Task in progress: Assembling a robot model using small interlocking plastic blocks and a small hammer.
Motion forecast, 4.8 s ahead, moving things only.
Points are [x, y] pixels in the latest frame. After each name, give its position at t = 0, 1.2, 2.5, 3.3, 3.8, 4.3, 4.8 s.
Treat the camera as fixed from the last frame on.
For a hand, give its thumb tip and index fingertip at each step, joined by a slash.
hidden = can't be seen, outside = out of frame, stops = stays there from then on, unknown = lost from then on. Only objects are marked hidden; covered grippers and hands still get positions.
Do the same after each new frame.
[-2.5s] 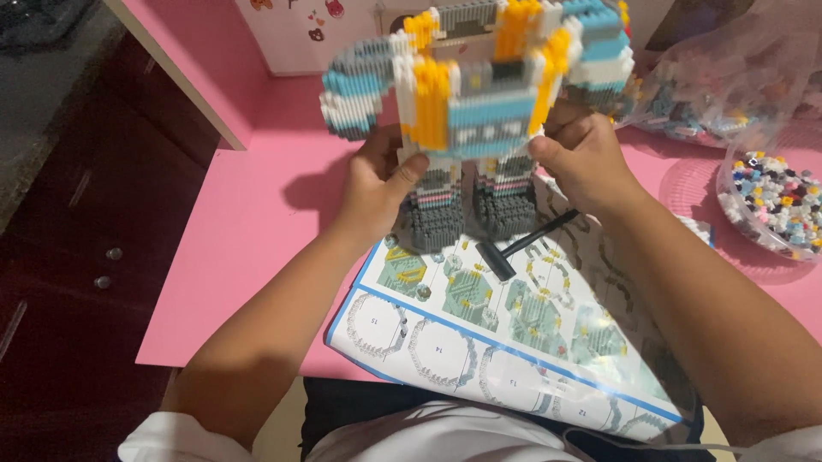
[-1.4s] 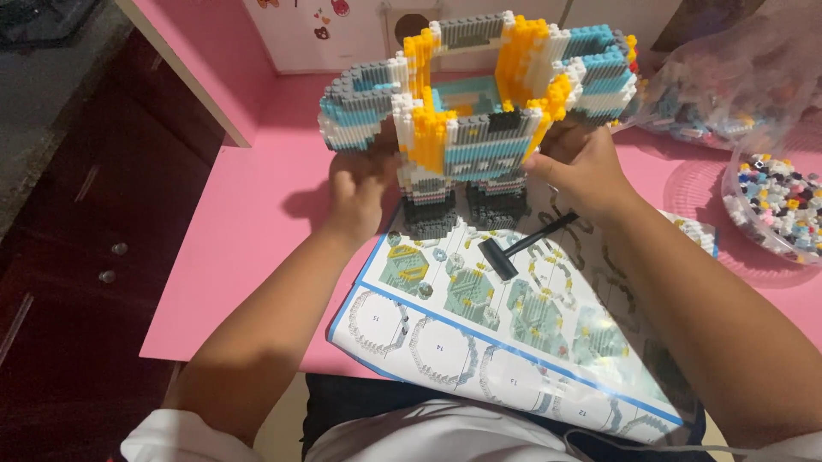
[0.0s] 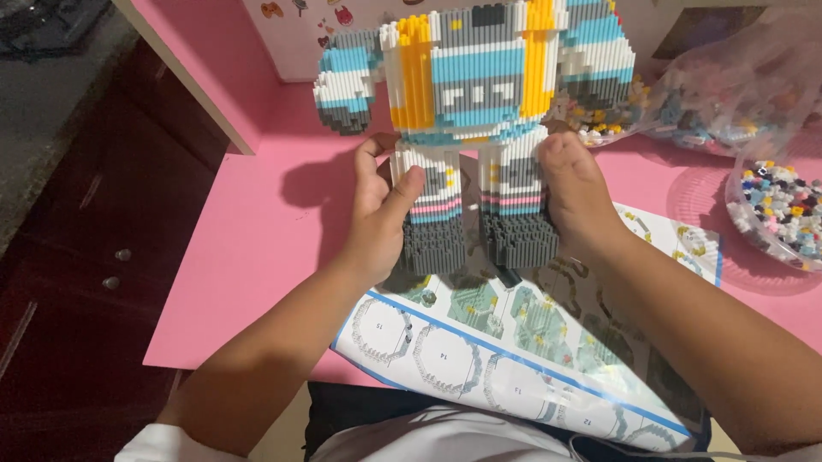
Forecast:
block robot model: [475, 115] [474, 134] [477, 131] [481, 129] [482, 128] [480, 128] [466, 133]
left hand: [419, 168]/[397, 136] [420, 173]/[400, 156] [411, 181]/[399, 162] [417, 176]/[396, 139] [417, 176]/[396, 140] [419, 175]/[396, 138] [426, 177]/[389, 148]
right hand: [566, 137]/[556, 164] [564, 149]/[552, 146] [575, 150]/[556, 153] [570, 154]/[544, 138] [572, 163]/[550, 156] [569, 154]/[551, 151] [551, 165]/[536, 160]

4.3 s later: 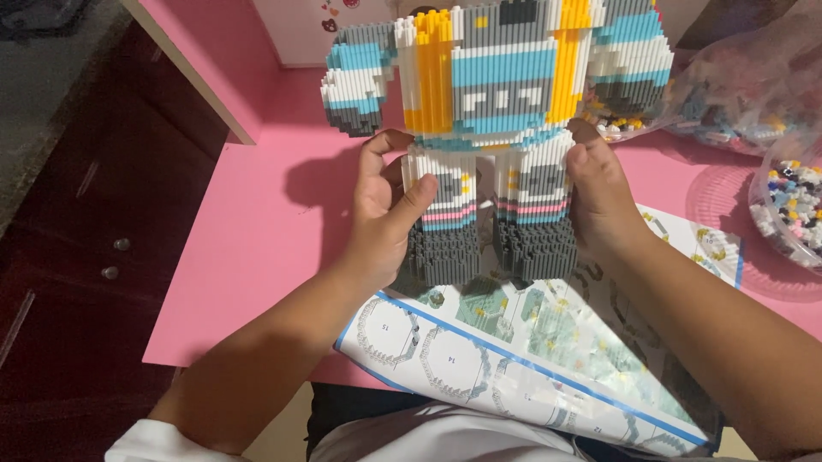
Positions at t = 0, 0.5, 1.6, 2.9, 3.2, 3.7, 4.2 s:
block robot model: [495, 122] [478, 127] [478, 125] [470, 142] [482, 155] [497, 149] [501, 102]
white block robot leg with gray foot: [443, 218] [434, 222] [429, 215] [456, 245] stops
left hand: [430, 173]/[406, 132] [437, 175]/[398, 143] [447, 173]/[400, 133] [381, 197]/[368, 196] [413, 121]/[418, 135] [452, 105]/[444, 125] [446, 129]/[431, 135]
right hand: [587, 151]/[566, 147] [566, 161]/[549, 156] [539, 149]/[505, 127] [527, 174]/[514, 144] [524, 195]/[517, 143] [525, 186]/[517, 142] [557, 140]/[555, 126]

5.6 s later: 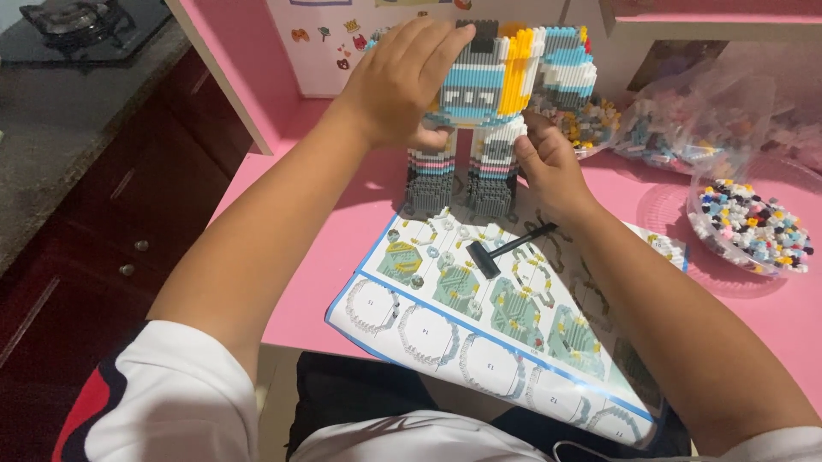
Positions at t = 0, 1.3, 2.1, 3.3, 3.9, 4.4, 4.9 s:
block robot model: [478, 103] [477, 103] [474, 104] [463, 131] [469, 134] [469, 148] [496, 214]
white block robot leg with gray foot: [430, 173] [432, 171] [433, 173] [432, 203] [430, 214] [429, 228] hidden
left hand: [447, 129]/[466, 34] [450, 134]/[467, 26] [451, 144]/[461, 27] [445, 158]/[444, 56] [450, 161]/[445, 62] [470, 172]/[454, 112] [474, 223]/[459, 251]
right hand: [520, 138]/[523, 109] [516, 144]/[525, 141] [512, 142]/[507, 114] [508, 166]/[509, 157] [545, 148]/[544, 146] [561, 250]/[566, 237] [600, 218]/[540, 216]

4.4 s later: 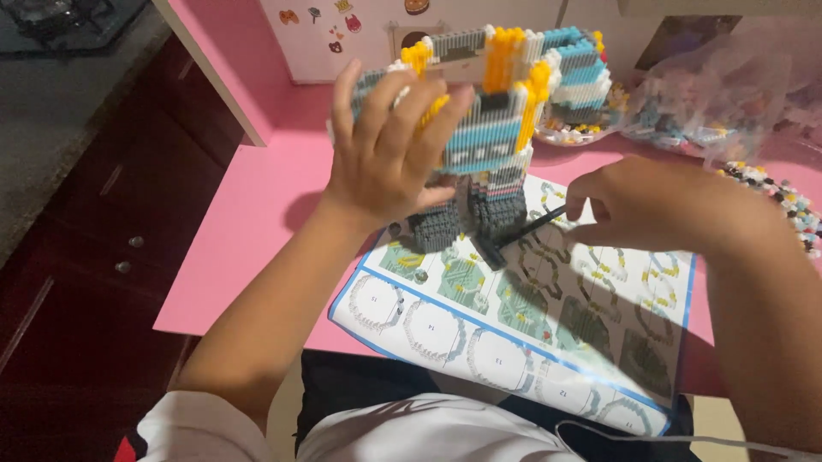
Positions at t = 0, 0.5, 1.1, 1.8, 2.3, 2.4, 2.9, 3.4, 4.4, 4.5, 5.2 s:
block robot model: [475, 135] [503, 205] [502, 228] [516, 235] [562, 144] [564, 127] [501, 125] [486, 131] [492, 130] [499, 127] [506, 125]
white block robot leg with gray foot: [434, 221] hidden hidden hidden [419, 184] [419, 184] [432, 198] [430, 201] [436, 199] stops
left hand: [475, 160]/[460, 97] [482, 216]/[470, 249] [464, 289]/[465, 255] [484, 291]/[480, 256] [432, 201]/[332, 126] [375, 180]/[292, 92] [442, 209]/[439, 159] [440, 209]/[429, 163] [438, 201]/[438, 156] [441, 201]/[437, 153] [440, 206]/[436, 159]
right hand: [571, 241]/[575, 227] [612, 207]/[547, 204] [563, 224]/[537, 206] [548, 228]/[534, 214] [544, 213]/[528, 202] [537, 202]/[523, 181] [511, 194]/[502, 176] [489, 188]/[483, 171] [517, 192]/[510, 175] [520, 191]/[513, 173] [512, 189]/[500, 162]

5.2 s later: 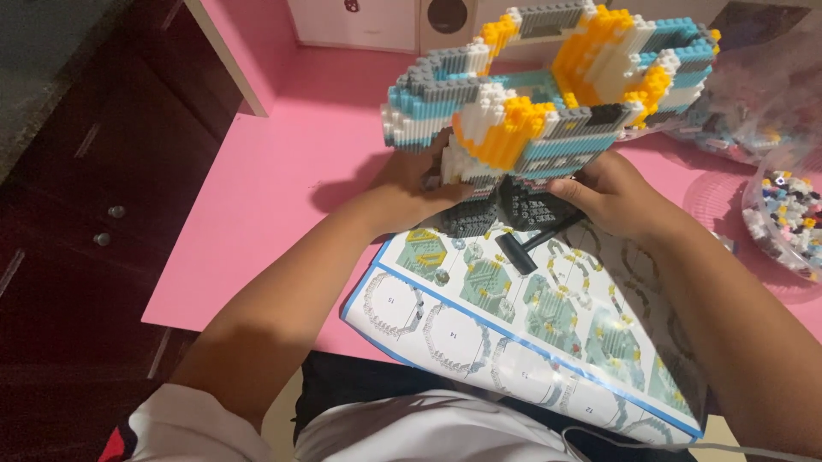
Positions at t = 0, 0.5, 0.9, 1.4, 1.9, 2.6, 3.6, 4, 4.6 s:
block robot model: [550, 113] [549, 114] [551, 112] [548, 112] [542, 114] [541, 116] [530, 101] [523, 105] [520, 111]
left hand: [470, 199]/[467, 145] [465, 198]/[460, 141] [469, 191]/[465, 139] [477, 171]/[464, 143] [473, 170]/[470, 136] [469, 173]/[470, 134] [468, 159]/[458, 132] [475, 154]/[468, 129] [456, 151]/[473, 119]
right hand: [546, 184]/[534, 153] [551, 186]/[539, 149] [549, 182]/[538, 145] [572, 164]/[572, 106] [569, 158]/[567, 119] [576, 149]/[564, 115] [576, 157]/[569, 142] [577, 164]/[574, 149] [558, 186]/[589, 138]

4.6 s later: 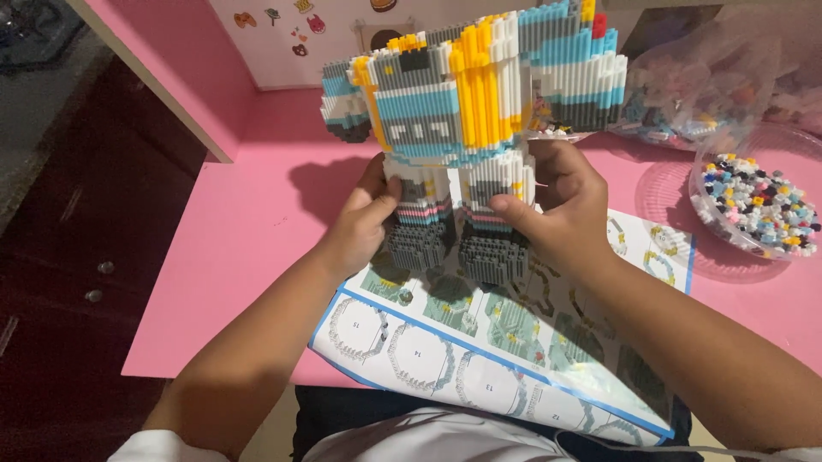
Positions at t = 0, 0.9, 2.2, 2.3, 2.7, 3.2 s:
block robot model: [450, 135] [467, 120] [480, 129] [481, 129] [487, 141] [460, 120]
white block robot leg with gray foot: [419, 216] [422, 202] [454, 224] [453, 224] [465, 236] [444, 206]
left hand: [397, 179]/[411, 146] [407, 160]/[391, 132] [442, 241]/[408, 150] [442, 243]/[402, 157] [458, 248]/[424, 157] [464, 226]/[408, 153]
right hand: [492, 202]/[519, 151] [518, 164]/[541, 128] [524, 151]/[500, 128] [523, 152]/[492, 143] [518, 156]/[498, 156] [483, 174]/[466, 136]

